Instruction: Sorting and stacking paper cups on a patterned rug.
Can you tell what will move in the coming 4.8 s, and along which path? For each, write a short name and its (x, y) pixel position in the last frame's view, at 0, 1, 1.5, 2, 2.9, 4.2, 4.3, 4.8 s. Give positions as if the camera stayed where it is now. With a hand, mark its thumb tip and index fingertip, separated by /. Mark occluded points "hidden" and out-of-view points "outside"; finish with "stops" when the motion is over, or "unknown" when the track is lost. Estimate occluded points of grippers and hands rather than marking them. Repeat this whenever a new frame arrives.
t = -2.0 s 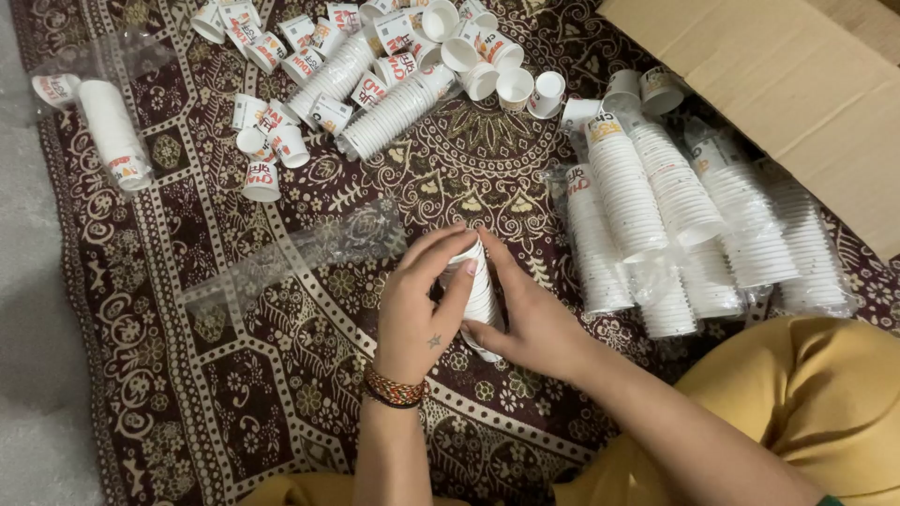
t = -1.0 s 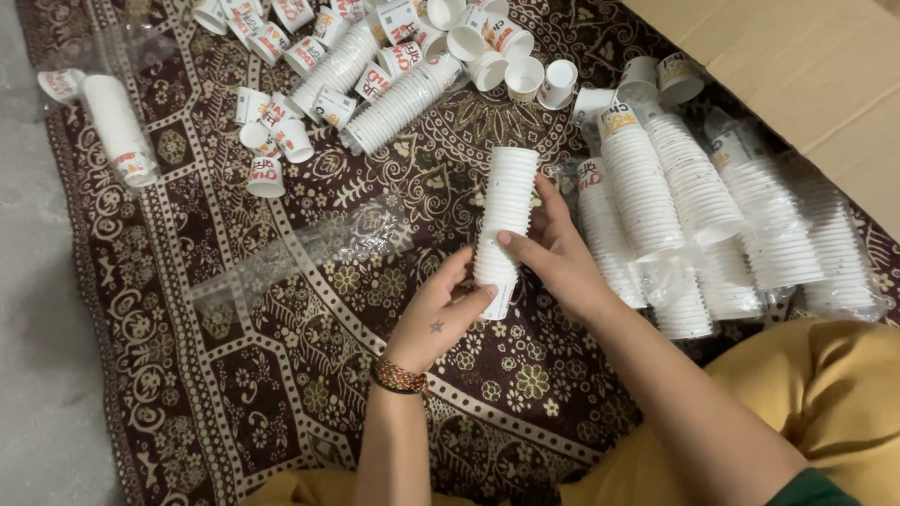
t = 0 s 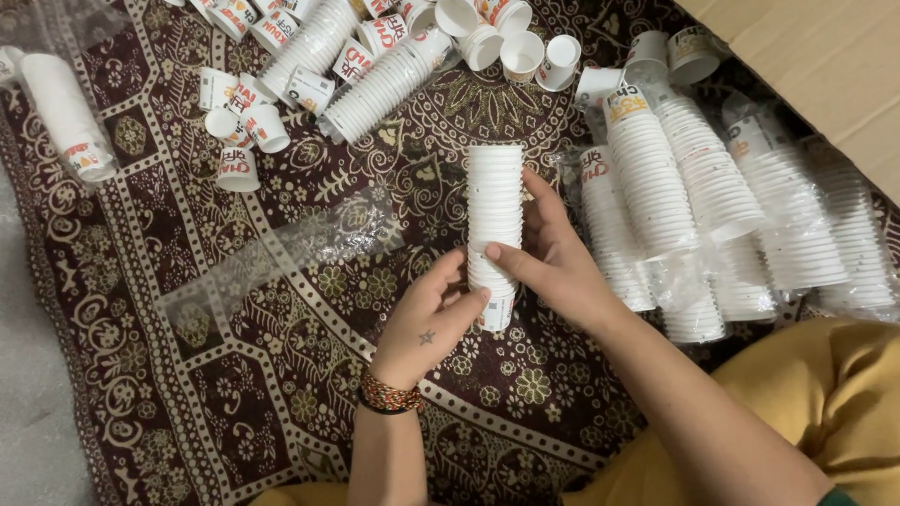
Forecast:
stack of white paper cups: (494, 232) (493, 233) (493, 236) (490, 237) (488, 241) (485, 246) stops
left hand: (489, 288)/(490, 253) (489, 282)/(493, 260) (488, 280)/(491, 260) (483, 273)/(489, 259) (484, 273)/(488, 264) (483, 268)/(486, 260) stops
right hand: (492, 249)/(520, 169) (490, 253)/(513, 169) (490, 253)/(509, 172) (488, 254)/(507, 176) (493, 250)/(501, 181) (504, 233)/(495, 190) (506, 234)/(494, 192) (501, 238)/(489, 195)

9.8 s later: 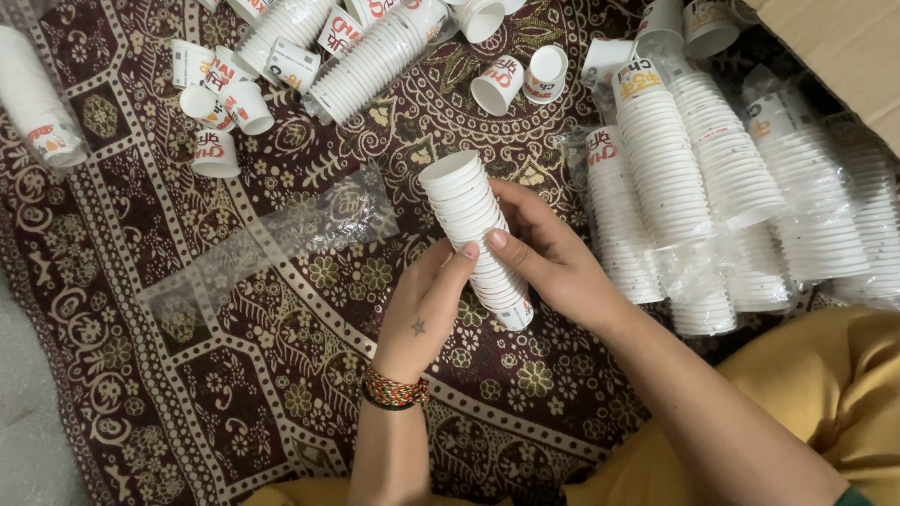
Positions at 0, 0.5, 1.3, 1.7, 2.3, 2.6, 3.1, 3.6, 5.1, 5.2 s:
left hand: (468, 245)/(481, 239) (469, 242)/(479, 241) (468, 244)/(480, 241) (469, 243)/(481, 241) (468, 244)/(480, 240) (468, 244)/(482, 239) (467, 240)/(480, 244) (460, 236)/(478, 241) (445, 233)/(475, 236) (442, 236)/(475, 234)
right hand: (493, 236)/(481, 185) (494, 238)/(482, 187) (494, 239)/(482, 188) (493, 239)/(483, 188) (494, 239)/(482, 188) (494, 239)/(482, 188) (495, 240)/(483, 189) (492, 245)/(480, 193) (492, 260)/(481, 198) (491, 261)/(482, 199)

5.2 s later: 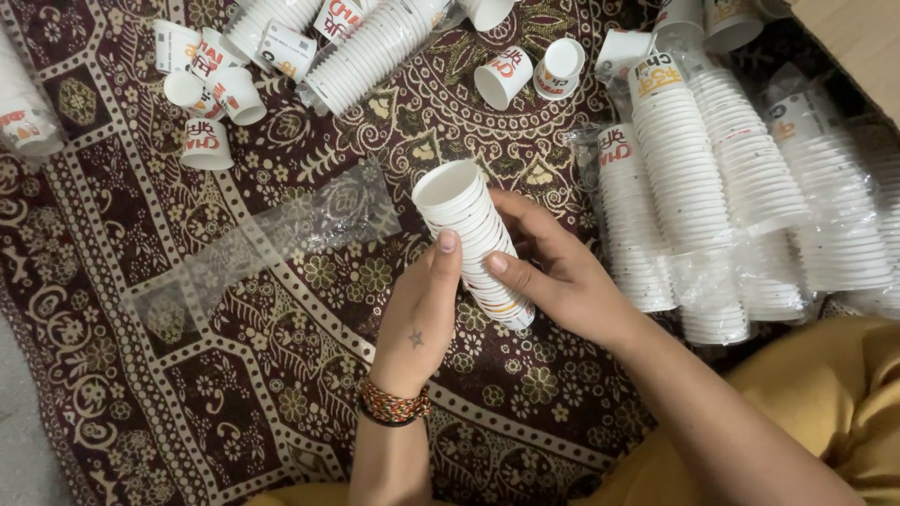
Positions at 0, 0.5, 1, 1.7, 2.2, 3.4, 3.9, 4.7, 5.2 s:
stack of white paper cups: (475, 243) (477, 245) (476, 249) (477, 261) (502, 292) (539, 404) (514, 335) (540, 309) (582, 324)
clear plastic sleeve: (262, 245) (262, 245) (262, 245) (262, 245) (262, 245) (262, 245) (262, 245) (311, 252) (369, 273)
left hand: (444, 238)/(477, 234) (452, 235)/(477, 248) (426, 230)/(465, 230) (426, 239)/(464, 233) (468, 294)/(486, 307) (384, 275)/(343, 258) (272, 282)/(227, 239) (372, 327)/(362, 285) (414, 302)/(393, 286)
right hand: (494, 264)/(486, 198) (495, 265)/(485, 199) (494, 268)/(484, 202) (492, 275)/(482, 209) (500, 332)/(509, 239) (518, 432)/(646, 284) (502, 350)/(571, 234) (525, 325)/(641, 229) (577, 341)/(741, 283)

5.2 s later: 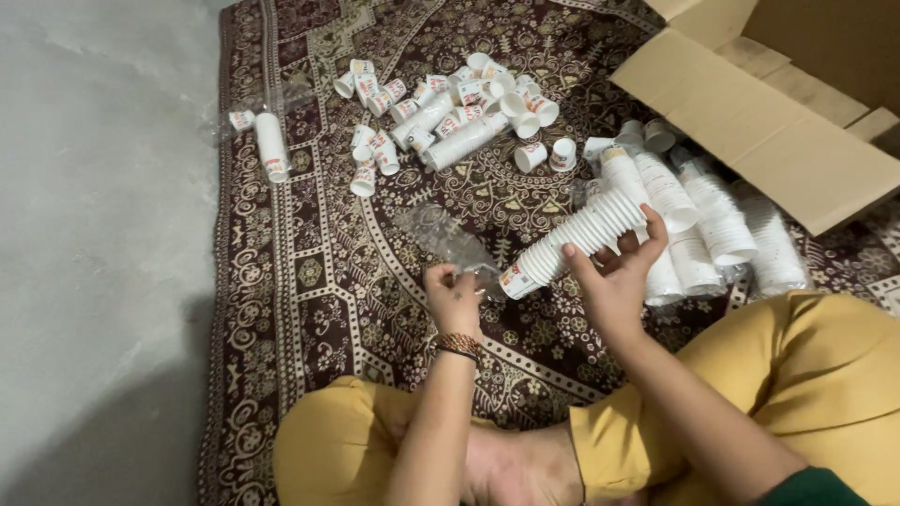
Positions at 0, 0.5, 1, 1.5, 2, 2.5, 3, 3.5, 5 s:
stack of white paper cups: (572, 242) (540, 254) (519, 258) (490, 275) (514, 287) (530, 302) (517, 296) (530, 303) (531, 282)
clear plastic sleeve: (450, 246) (441, 246) (418, 256) (399, 266) (452, 218) (487, 208) (464, 232) (459, 251) (488, 217)
left hand: (472, 274)/(460, 266) (475, 270)/(473, 268) (466, 265)/(472, 267) (460, 255)/(455, 262) (522, 275)/(497, 260) (543, 295)/(519, 276) (515, 271)/(500, 271) (509, 275)/(499, 277) (526, 278)/(506, 280)
right hand: (570, 251)/(645, 209) (532, 281)/(586, 251) (526, 284)/(542, 257) (513, 316)/(524, 302) (536, 270)/(543, 248) (555, 256)/(558, 253) (535, 283)/(541, 279) (526, 291)/(539, 282) (545, 271)/(548, 273)

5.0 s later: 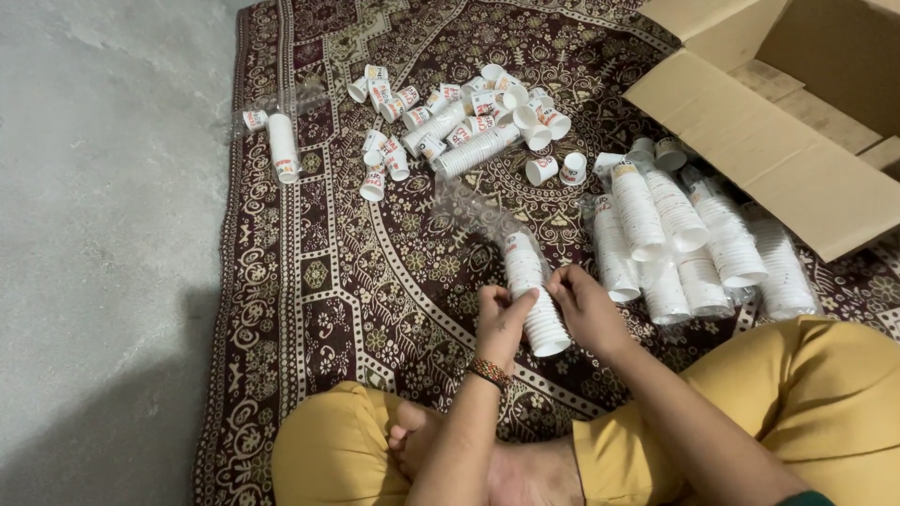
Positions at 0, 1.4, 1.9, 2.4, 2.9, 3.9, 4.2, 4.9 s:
stack of white paper cups: (536, 295) (523, 289) (537, 280) (497, 295) (484, 291) (527, 275) (533, 272) (673, 213)
clear plastic sleeve: (496, 229) (505, 242) (489, 240) (463, 276) (453, 273) (520, 261) (529, 263) (667, 203)
left hand: (532, 291)/(511, 292) (512, 274)/(504, 284) (528, 287)/(525, 288) (490, 272)/(498, 281) (486, 273)/(485, 274) (554, 306)/(548, 297) (558, 309)/(554, 312) (583, 320)/(567, 337)
right hand: (551, 285)/(554, 288) (547, 291)/(545, 296) (554, 283)/(559, 281) (519, 329)/(527, 299) (511, 342)/(526, 291) (548, 325)/(550, 267) (554, 321)/(557, 259) (695, 265)/(695, 206)

